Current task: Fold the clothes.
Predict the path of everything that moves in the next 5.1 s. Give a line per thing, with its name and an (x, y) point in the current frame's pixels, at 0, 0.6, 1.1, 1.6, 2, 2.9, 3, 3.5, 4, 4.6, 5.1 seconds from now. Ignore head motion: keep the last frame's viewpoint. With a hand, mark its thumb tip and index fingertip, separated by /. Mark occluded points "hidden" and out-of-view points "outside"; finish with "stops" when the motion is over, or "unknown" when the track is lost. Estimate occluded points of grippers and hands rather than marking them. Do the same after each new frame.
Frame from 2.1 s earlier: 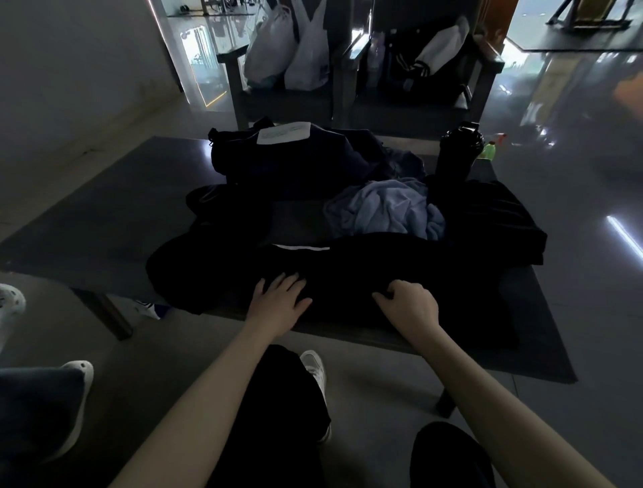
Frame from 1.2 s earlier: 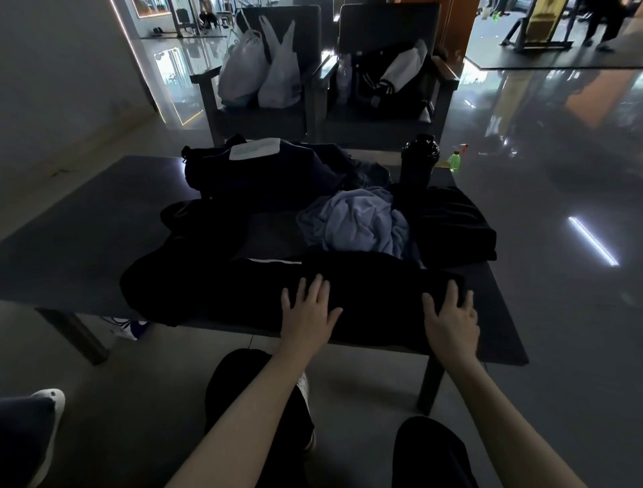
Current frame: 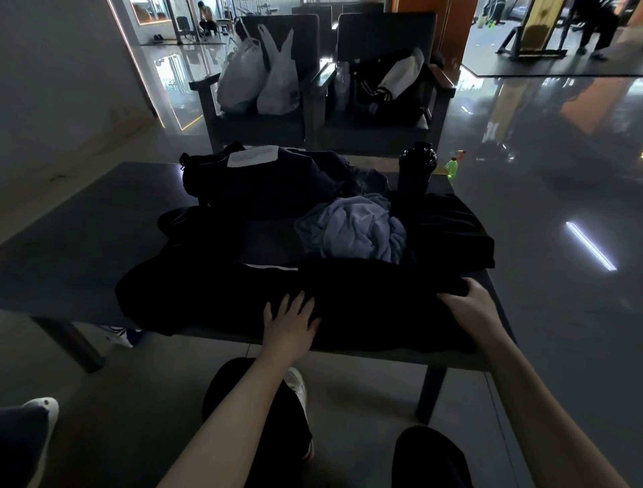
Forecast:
black garment with thin white trim: (350, 304) (313, 298) (302, 302) (309, 304) (323, 300) (323, 300) (322, 303) (298, 289) (295, 291) stops
left hand: (317, 314)/(312, 293) (294, 303)/(294, 290) (288, 294)/(291, 295) (307, 311)/(311, 285) (304, 313)/(313, 313) (296, 340)/(307, 322) (291, 340)/(303, 324) (268, 287)/(272, 289) (263, 292)/(257, 291) (287, 280)/(282, 257) (288, 293)/(260, 275)
right hand: (439, 292)/(448, 281) (350, 265)/(360, 255) (316, 300)/(320, 279) (359, 279)/(387, 263) (368, 278)/(369, 280) (360, 343)/(380, 270) (358, 341)/(369, 269) (329, 309)/(329, 290) (328, 279)/(336, 294) (320, 286)/(331, 261) (315, 298)/(330, 275)

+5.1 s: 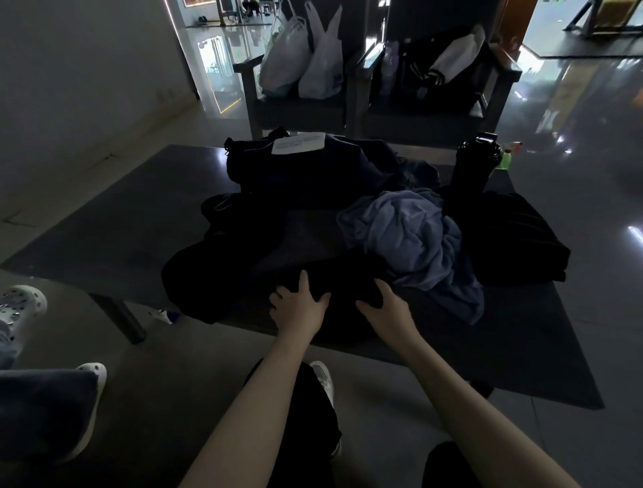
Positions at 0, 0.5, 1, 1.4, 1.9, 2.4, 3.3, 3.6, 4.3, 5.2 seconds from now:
black garment with thin white trim: (340, 297) (344, 295) (473, 258) (543, 217) (527, 227) (506, 231) (516, 225) stops
black shirt with three white stripes: (219, 260) (219, 260) (219, 260) (219, 260) (219, 260) (219, 260) (219, 260) (219, 260) (236, 257) (300, 271)
left hand: (329, 291)/(300, 269) (326, 286)/(304, 255) (433, 260)/(418, 220) (500, 208)/(487, 171) (496, 208)/(478, 187) (489, 220)/(474, 206) (423, 233)/(411, 218) (328, 253)/(315, 239) (236, 271)/(240, 276) (285, 268)/(284, 267)
right hand: (358, 300)/(374, 276) (362, 297)/(368, 265) (501, 256)/(503, 232) (572, 210)/(577, 188) (552, 216)/(549, 202) (516, 224)/(520, 209) (496, 237)/(495, 218) (407, 257)/(403, 230) (336, 267)/(339, 244) (298, 301)/(309, 260)

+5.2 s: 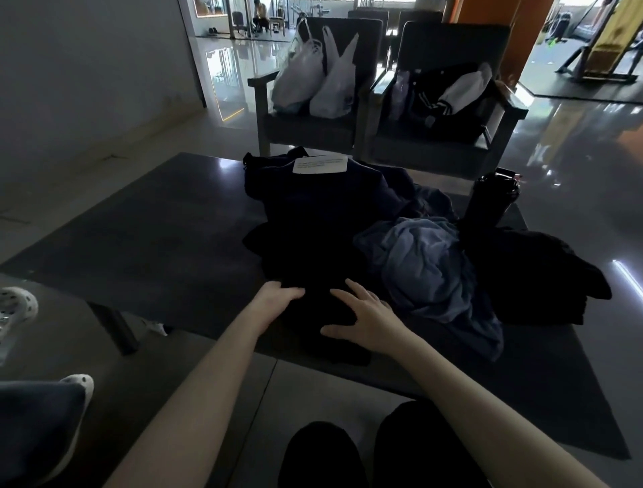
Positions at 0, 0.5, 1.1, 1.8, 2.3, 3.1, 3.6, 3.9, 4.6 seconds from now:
black shirt with three white stripes: (313, 292) (330, 286) (356, 299) (373, 297) (397, 304) (409, 310) (405, 299) (408, 308) (413, 309)
left hand: (305, 291)/(303, 290) (311, 263)/(310, 271) (354, 291)/(364, 287) (362, 282)/(356, 274) (388, 304)/(378, 295) (342, 227)/(335, 237) (353, 195)/(353, 188) (362, 221)/(355, 203) (375, 289)/(362, 275)
right hand: (321, 329)/(331, 285) (382, 285)/(372, 279) (405, 304)/(409, 289) (451, 292)/(432, 289) (499, 281)/(505, 284) (559, 260)/(560, 252) (547, 222)/(549, 216) (517, 234)/(542, 231) (509, 281)/(551, 271)

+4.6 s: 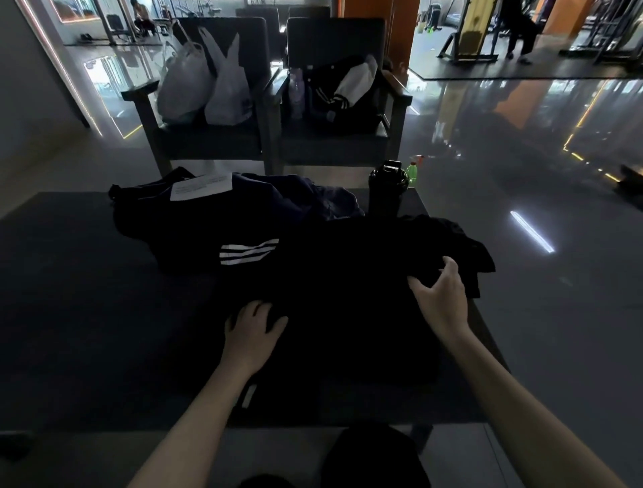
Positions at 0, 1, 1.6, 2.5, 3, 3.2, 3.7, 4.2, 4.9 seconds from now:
black shirt with three white stripes: (337, 317) (346, 316) (349, 337) (349, 352) (343, 347) (340, 341) (330, 321) (326, 321) (329, 314)
left hand: (284, 313)/(271, 299) (247, 343)/(237, 367) (219, 412)/(229, 375) (192, 427)/(187, 393) (197, 390)/(211, 351) (193, 356)/(201, 344) (190, 331)/(196, 324) (205, 355)/(235, 339) (233, 268)/(228, 273)
right hand: (408, 276)/(442, 257) (464, 326)/(467, 318) (486, 337)/(492, 335) (488, 381)/(481, 367) (479, 383)/(457, 345) (464, 353)/(464, 340) (471, 283)/(467, 294) (428, 282)/(427, 286) (448, 263)/(445, 267)

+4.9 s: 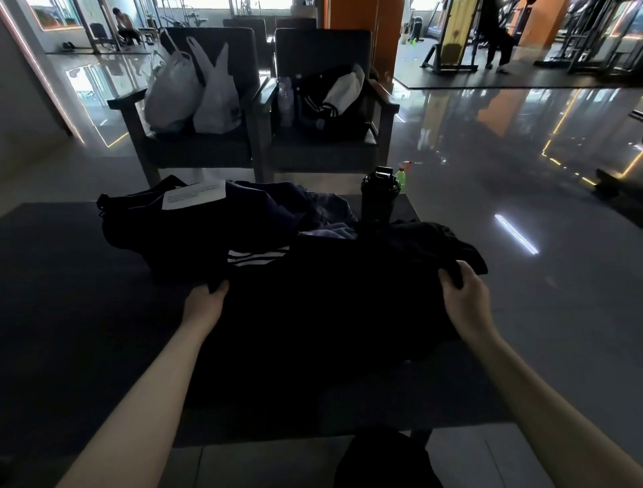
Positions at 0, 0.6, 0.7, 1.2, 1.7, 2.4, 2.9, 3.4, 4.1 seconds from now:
black shirt with three white stripes: (327, 322) (333, 311) (331, 312) (315, 325) (310, 367) (286, 370) (284, 360) (289, 365) (285, 374)
left hand: (227, 279)/(222, 283) (247, 259)/(252, 263) (244, 259)/(246, 258) (184, 259)/(189, 254) (166, 310)/(172, 307) (172, 332)/(150, 331) (175, 323)/(141, 321) (174, 380)/(143, 380) (154, 395)/(145, 402)
right hand: (443, 268)/(441, 272) (429, 269)/(425, 267) (433, 269)/(428, 269) (454, 270)/(453, 285) (440, 295)/(434, 302) (403, 296)/(410, 283) (390, 297)/(412, 284) (398, 335)/(408, 324) (409, 357)/(419, 341)

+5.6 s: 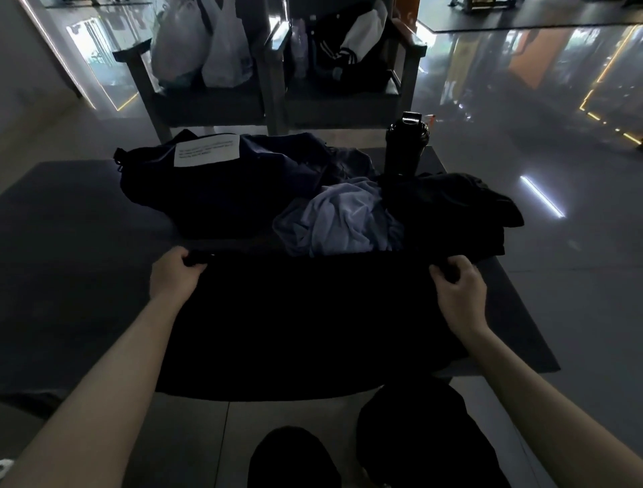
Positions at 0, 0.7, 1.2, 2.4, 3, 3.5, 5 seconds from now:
black shirt with three white stripes: (313, 324) (303, 329) (282, 290) (299, 303) (301, 293) (303, 298) (304, 303)
left hand: (204, 261)/(195, 263) (212, 262)/(208, 259) (171, 243)/(152, 232) (187, 395)/(191, 354) (183, 311)/(173, 307) (226, 369)/(205, 317) (190, 371)/(184, 358)
right hand: (434, 265)/(440, 265) (406, 284)/(417, 268) (383, 216)/(401, 195) (305, 364)/(304, 325) (311, 307)/(322, 319) (299, 309)/(313, 309) (286, 341)/(292, 335)

